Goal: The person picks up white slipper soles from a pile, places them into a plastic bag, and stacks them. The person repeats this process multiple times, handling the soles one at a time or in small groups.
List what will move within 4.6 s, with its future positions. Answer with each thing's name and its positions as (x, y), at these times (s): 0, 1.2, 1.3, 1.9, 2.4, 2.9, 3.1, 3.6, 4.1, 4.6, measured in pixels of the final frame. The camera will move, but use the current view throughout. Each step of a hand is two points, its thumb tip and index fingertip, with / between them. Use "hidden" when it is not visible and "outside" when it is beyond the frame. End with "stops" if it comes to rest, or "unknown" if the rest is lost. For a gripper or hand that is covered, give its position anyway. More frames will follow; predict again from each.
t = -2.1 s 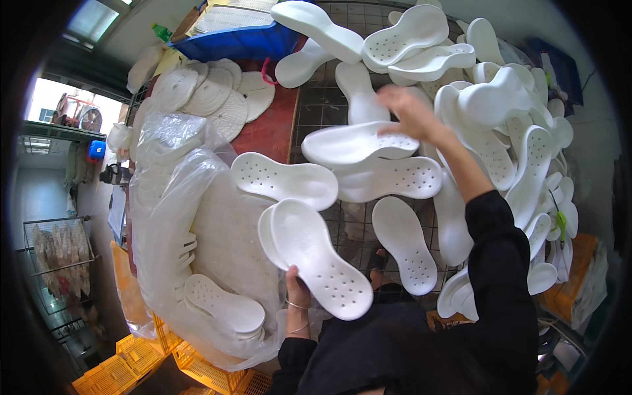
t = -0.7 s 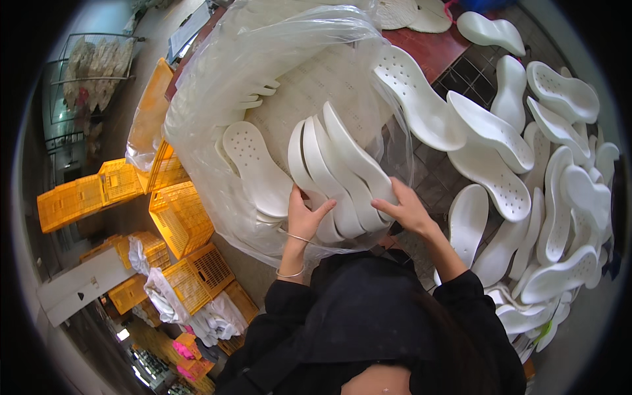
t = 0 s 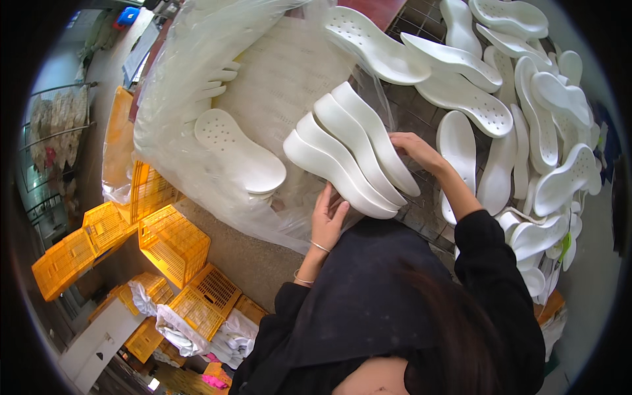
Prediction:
stack of white slipper soles: (352, 150) (356, 146) (357, 147) (357, 146) (358, 146) (358, 147) (358, 146) (358, 146) (347, 153) (280, 117)
left hand: (344, 202)/(331, 179) (372, 194)/(337, 174) (372, 194)/(336, 174) (372, 193)/(336, 173) (375, 191)/(337, 173) (376, 191)/(338, 175) (377, 191)/(338, 175) (375, 190)/(337, 174) (361, 203)/(327, 179) (242, 152)/(241, 140)
right hand: (392, 140)/(379, 138) (405, 158)/(405, 153) (405, 159)/(404, 155) (403, 155)/(406, 154) (398, 152)/(402, 157) (399, 153)/(396, 153) (402, 153)/(397, 154) (401, 153)/(395, 154) (402, 177)/(382, 159) (300, 93)/(296, 90)

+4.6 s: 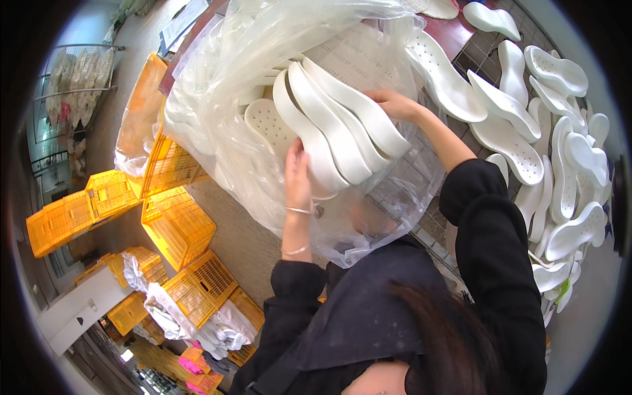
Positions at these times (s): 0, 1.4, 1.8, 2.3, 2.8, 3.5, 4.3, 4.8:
clear plastic bag: (291, 123) (291, 123) (291, 123) (291, 123) (291, 123) (291, 123) (296, 101) (353, 60)
stack of white slipper soles: (336, 123) (313, 119) (336, 126) stops
white slipper sole: (444, 77) (448, 73) (463, 91) (478, 207) hidden hidden hidden hidden
white slipper sole: (497, 170) (497, 170) (497, 170) (493, 196) hidden hidden hidden hidden
white slipper sole: (509, 148) (509, 148) (509, 148) (505, 137) (439, 196) hidden hidden hidden
white slipper sole: (504, 106) (504, 106) (504, 106) (504, 106) (488, 126) hidden hidden hidden
stack of white slipper soles: hidden hidden hidden hidden hidden (457, 165) (455, 161) (369, 52)
left hand: (297, 152)/(294, 139) (317, 135)/(300, 117) (412, 135)/(439, 150) (471, 217)/(463, 208) (438, 192)/(437, 184) (404, 145)/(417, 140) (229, 86)/(206, 82) (417, 104)/(421, 54)
right hand: (364, 104)/(356, 99) (425, 97)/(426, 73) (483, 154)/(489, 129) (517, 169)/(515, 159) (501, 147)/(508, 128) (494, 184)/(491, 166) (507, 233)/(509, 163) (402, 109)/(409, 61)

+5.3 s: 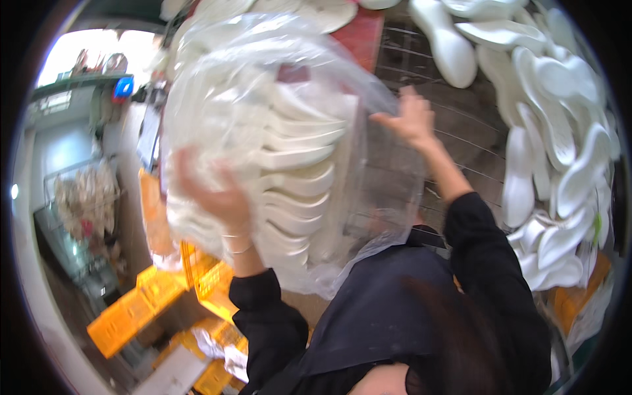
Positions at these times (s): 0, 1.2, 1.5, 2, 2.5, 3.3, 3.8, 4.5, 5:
clear plastic bag: (281, 158) (297, 146) (297, 146) (297, 146) (297, 146) (297, 146) (297, 146) (297, 146) (288, 130)
stack of white slipper soles: hidden (462, 181) (454, 191) (444, 165) (450, 194) (409, 182) (410, 170) (413, 168) (310, 121)
left hand: (237, 160)/(211, 145) (433, 178)/(442, 179) (450, 188)/(441, 168) (438, 178)/(433, 136) (447, 199)/(440, 177) (378, 178)/(404, 180) (389, 195)/(373, 176) (350, 186)/(333, 156) (226, 20)/(219, 23)
right hand: (377, 114)/(394, 96) (512, 146)/(526, 135) (536, 121)/(553, 102) (533, 144)/(543, 123) (529, 144)/(555, 131) (553, 89)/(552, 67) (418, 172)/(435, 149) (385, 177)/(400, 118) (287, 99)/(283, 39)

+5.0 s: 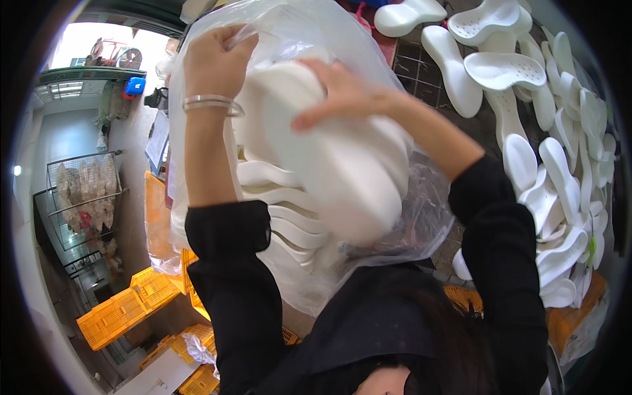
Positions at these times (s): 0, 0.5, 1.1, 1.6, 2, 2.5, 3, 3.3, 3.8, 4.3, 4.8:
clear plastic bag: (301, 153) (295, 138) (310, 164) (310, 164) (310, 164) (310, 164) (310, 164) (310, 164) (310, 164) (310, 164) (276, 225)
stack of white slipper soles: (326, 148) (303, 102) (335, 116) (335, 116) (335, 116) (335, 116) (335, 116) (335, 116) (335, 116) (335, 116) hidden
white slipper sole: (452, 71) (452, 71) (448, 63) (460, 198) (459, 164) hidden hidden hidden hidden hidden hidden
white slipper sole: (492, 237) (492, 237) (492, 237) (492, 237) (494, 237) (406, 209) hidden hidden hidden hidden hidden
white slipper sole: (505, 71) (505, 71) (505, 71) (505, 71) (505, 71) (505, 71) (505, 71) (485, 62) hidden hidden hidden
stack of white slipper soles: hidden hidden hidden hidden hidden hidden (403, 217) (395, 215) (400, 207) (412, 214) (249, 272)
white slipper sole: hidden hidden hidden (518, 172) (518, 172) (517, 178) (520, 151) stops
left hand: (252, 40)/(244, 41) (356, 114)/(354, 109) (407, 181)/(411, 162) (424, 199)/(447, 207) (445, 173)/(467, 148) (396, 190)/(410, 199) (381, 210)/(400, 209) (379, 219)/(389, 211) (352, 217)/(359, 205) (381, 254)/(383, 227) (191, 279)/(184, 269)
right hand: (307, 127)/(304, 64) (312, 123)/(316, 93) (458, 98)/(469, 86) (512, 209)/(528, 190) (483, 240)/(519, 237) (501, 187)/(520, 175) (513, 130)/(520, 114) (505, 94)/(503, 82) (431, 245)/(431, 227) (405, 269)/(438, 237) (293, 289)/(266, 249)

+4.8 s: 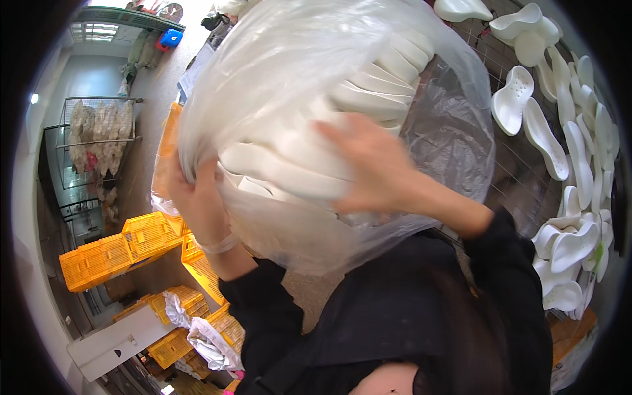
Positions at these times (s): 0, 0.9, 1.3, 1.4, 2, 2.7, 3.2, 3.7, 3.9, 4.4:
clear plastic bag: (326, 133) (399, 100) stops
stack of white slipper soles: (291, 163) (343, 158) stops
white slipper sole: (512, 100) (512, 102) (502, 165) (506, 164) (506, 172) hidden hidden hidden hidden hidden
white slipper sole: (546, 138) (546, 138) (536, 140) (540, 130) (507, 191) (507, 191) (507, 191) (507, 191) (507, 191) hidden
stack of white slipper soles: hidden hidden hidden hidden hidden (468, 185) (499, 191) (521, 197) (487, 195) (429, 166)
white slipper sole: (576, 247) (576, 247) (576, 247) (576, 247) (567, 232) hidden hidden hidden hidden hidden
white slipper sole: hidden hidden hidden hidden hidden (555, 240) (558, 241) (554, 220) (478, 174) hidden
white slipper sole: hidden hidden hidden hidden hidden (537, 270) (537, 270) (537, 270) (537, 270) (523, 188)
left hand: (220, 153)/(214, 142) (478, 131)/(481, 139) (482, 162)/(487, 168) (491, 172)/(492, 170) (482, 173)/(490, 170) (470, 159)/(471, 172) (501, 180)/(495, 186) (527, 192)/(529, 183) (486, 166)/(491, 164) (425, 155)/(407, 146)
right hand: (338, 191)/(324, 132) (511, 125)/(519, 121) (535, 159)/(545, 130) (537, 145)/(551, 131) (561, 251)/(563, 247) (556, 246)/(556, 249) (560, 250)/(561, 249) (532, 241)/(544, 235) (489, 265)/(507, 248) (556, 152)/(546, 151)

